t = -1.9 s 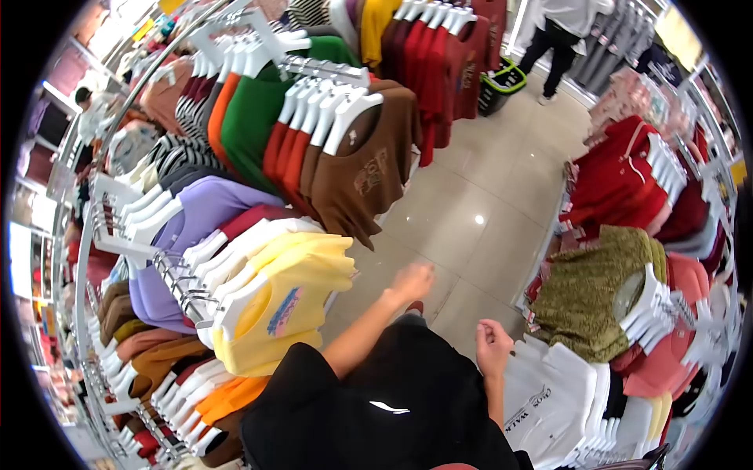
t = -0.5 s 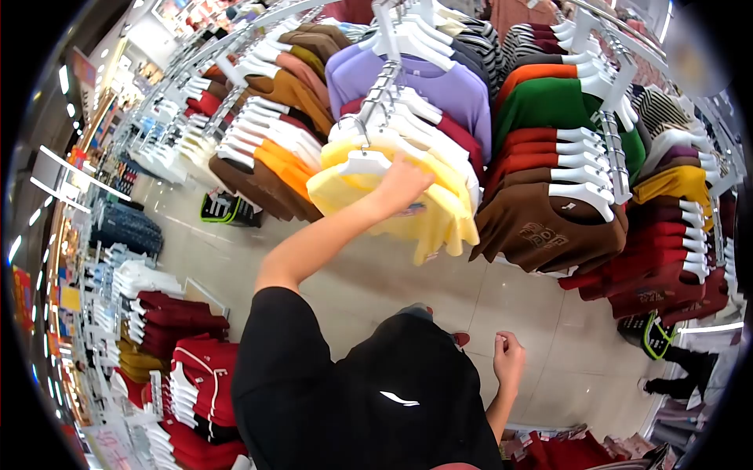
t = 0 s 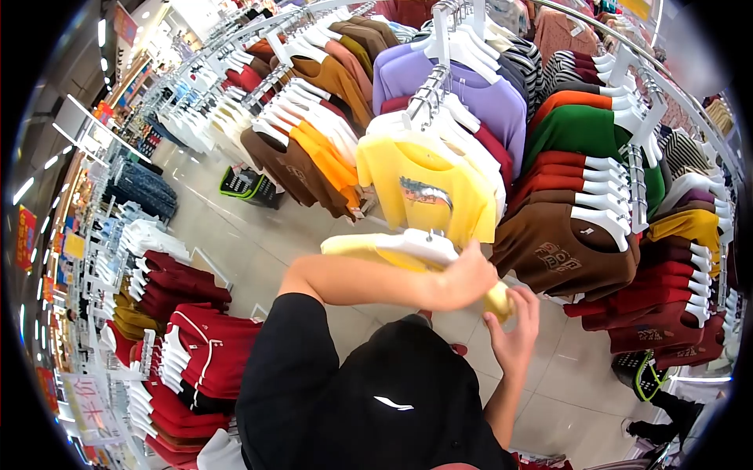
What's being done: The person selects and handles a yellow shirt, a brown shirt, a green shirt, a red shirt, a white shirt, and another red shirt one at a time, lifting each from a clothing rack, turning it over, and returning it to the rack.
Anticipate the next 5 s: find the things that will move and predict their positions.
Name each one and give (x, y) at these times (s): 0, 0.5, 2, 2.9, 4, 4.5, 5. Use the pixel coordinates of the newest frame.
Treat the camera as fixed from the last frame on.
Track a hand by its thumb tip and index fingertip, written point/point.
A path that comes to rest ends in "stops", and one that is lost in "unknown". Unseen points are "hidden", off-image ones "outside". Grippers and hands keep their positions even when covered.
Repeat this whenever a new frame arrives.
yellow printed T-shirt on white hanger: (400, 255) (443, 292) (493, 288) (488, 255) (569, 296) (554, 375) (582, 361)
left hand: (471, 278)/(472, 275) (438, 373)/(461, 362) (483, 239)/(485, 220) (540, 166)/(557, 147) (647, 252)/(648, 269) (642, 355)/(652, 349) (656, 316)/(661, 311)
right hand: (491, 310)/(511, 293) (493, 331)/(501, 324) (515, 298)/(526, 286) (445, 302)/(481, 268) (503, 353)/(508, 336) (534, 372)/(547, 361) (543, 417)/(543, 395)

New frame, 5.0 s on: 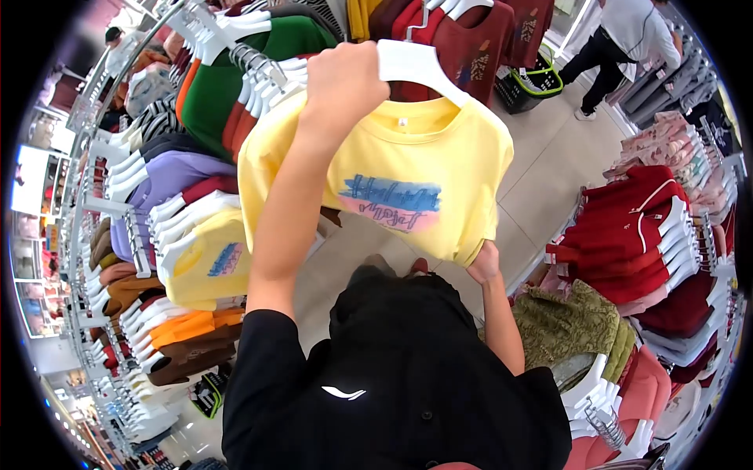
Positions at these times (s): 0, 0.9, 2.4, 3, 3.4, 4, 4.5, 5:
yellow printed T-shirt on white hanger: (391, 188) (373, 182) (349, 119) (349, 125) (366, 123) stops
brick-red printed sweatshirt on white hanger: (478, 59) (478, 59) (478, 59) (478, 59) (478, 59) (481, 53) (488, 47) (509, 68)
left hand: (366, 76)/(366, 66) (302, 138)/(287, 116) (305, 116)/(300, 120) (317, 126)/(278, 130) (450, 68)/(431, 60) (481, 20)/(464, 10) (499, 1)/outside (521, 11)/(513, 8)
right hand: (485, 229)/(461, 220) (432, 212)/(432, 214) (426, 165)/(428, 163) (456, 133)/(455, 135) (500, 143)/(497, 146) (534, 142)/(531, 146) (548, 69)/(548, 72) (532, 18)/(528, 14)

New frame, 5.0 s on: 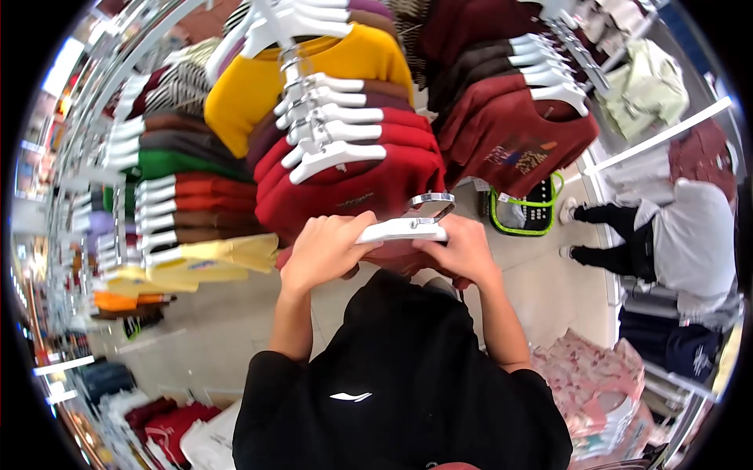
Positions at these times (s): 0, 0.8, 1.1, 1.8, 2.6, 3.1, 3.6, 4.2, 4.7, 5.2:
brick-red printed sweatshirt on white hanger: (394, 254) (411, 290) (377, 312) (407, 290) (407, 329) (393, 389) (317, 366) (314, 361) (391, 383) (417, 349)
left hand: (379, 240)/(366, 231) (374, 325)/(332, 306) (388, 338)/(353, 308) (393, 348)/(367, 322) (411, 363)/(382, 343) outside/(368, 454) outside outside/(274, 422) outside/(354, 443) (384, 456)/(389, 446)
right hand: (417, 242)/(426, 224) (477, 280)/(483, 273) (487, 318)/(499, 300) (496, 255)/(501, 239) (459, 394)/(443, 373) (433, 346)/(417, 317) (419, 331)/(410, 325) (449, 316)/(444, 323) (431, 310)/(430, 273) (485, 324)/(482, 314)

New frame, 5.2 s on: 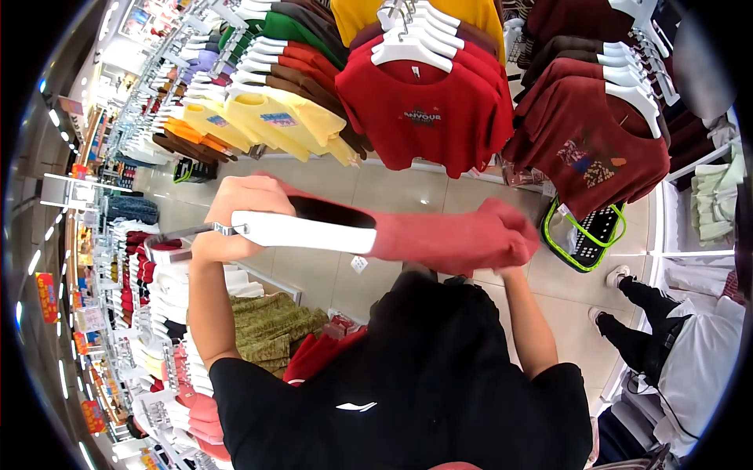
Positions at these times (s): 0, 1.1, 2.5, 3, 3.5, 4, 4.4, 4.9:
brick-red printed sweatshirt on white hanger: (394, 233) (344, 202) (449, 243) (583, 188) (592, 172) stops
left hand: (276, 233)/(287, 223) (227, 134)/(256, 103) (607, 228)/(611, 178) (444, 192)/(441, 197) (432, 238)/(430, 238) (415, 118)/(415, 109) unknown
right hand: (470, 248)/(472, 234) (437, 196)/(478, 142) (577, 208)/(588, 195) (663, 153)/(669, 142) (650, 142)/(653, 132) (639, 177)/(644, 174) (579, 173)/(580, 168) (538, 152)/(537, 149)

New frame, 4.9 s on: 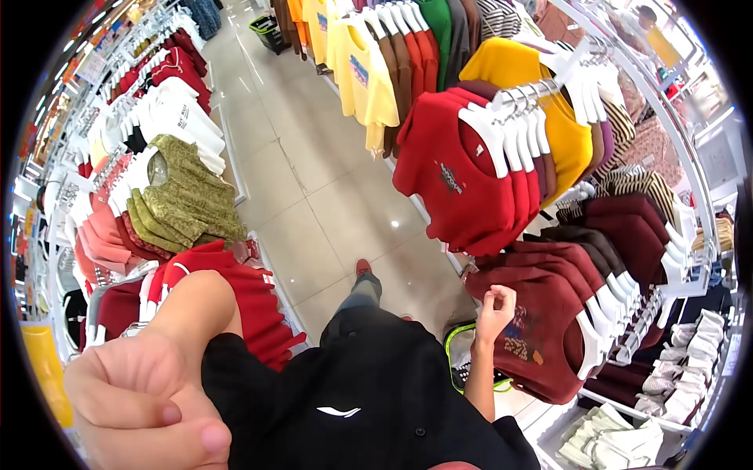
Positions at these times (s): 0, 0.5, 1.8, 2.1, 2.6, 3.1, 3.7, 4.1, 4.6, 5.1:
yellow printed T-shirt on white hanger: (360, 78) (360, 78) (360, 72) (362, 76) (351, 64) (299, 80) (287, 91) (280, 92) (268, 82) (245, 73)
left hand: (181, 460)/outside (289, 167)/(290, 150) (295, 261)/(296, 269) (286, 226)/(288, 232) (290, 128)/(292, 131) (259, 40)/(262, 24) (235, 31)/(237, 31) (236, 47)/(239, 51) (222, 42)/(222, 44) (210, 1)/(203, 4)
right hand: (493, 291)/(494, 288) (505, 189)/(525, 179) (359, 46)/(370, 30) (356, 41)/(366, 41) (337, 24)/(345, 24) (272, 40)/(278, 36) (305, 51)/(306, 59) (305, 64)/(281, 75) (297, 52)/(275, 64) (252, 72)/(254, 73)

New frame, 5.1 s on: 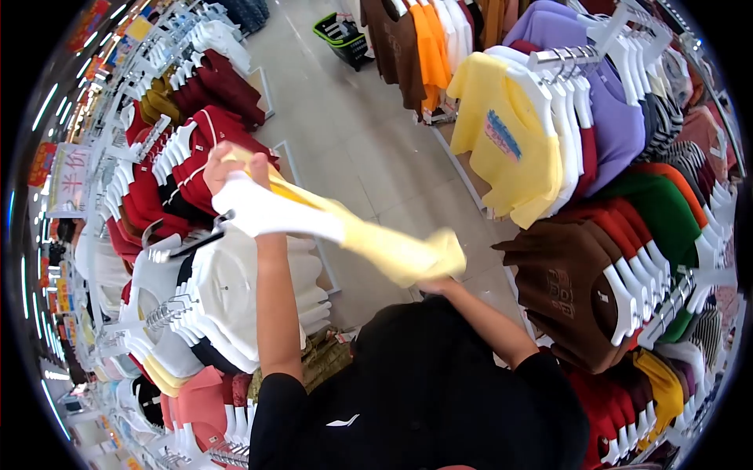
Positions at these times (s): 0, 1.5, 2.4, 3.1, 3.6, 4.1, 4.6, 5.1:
yellow printed T-shirt on white hanger: (371, 241) (274, 165) (316, 155) (285, 156) (311, 123) (401, 137) (494, 173) (515, 136)
left hand: (258, 147)/(237, 156) (202, 93)/(218, 85) (229, 77)/(221, 79) (239, 89)/(224, 94) (259, 58)/(244, 61) (353, 47)/(351, 37) (512, 96)/(517, 87) (522, 94)/(521, 92)
right hand: (397, 273)/(394, 257) (404, 217)/(404, 220) (378, 177)/(369, 180) (395, 213)/(381, 208) (401, 234)/(393, 234) (428, 233)/(425, 231) (487, 241)/(483, 242) (482, 247)/(478, 248)

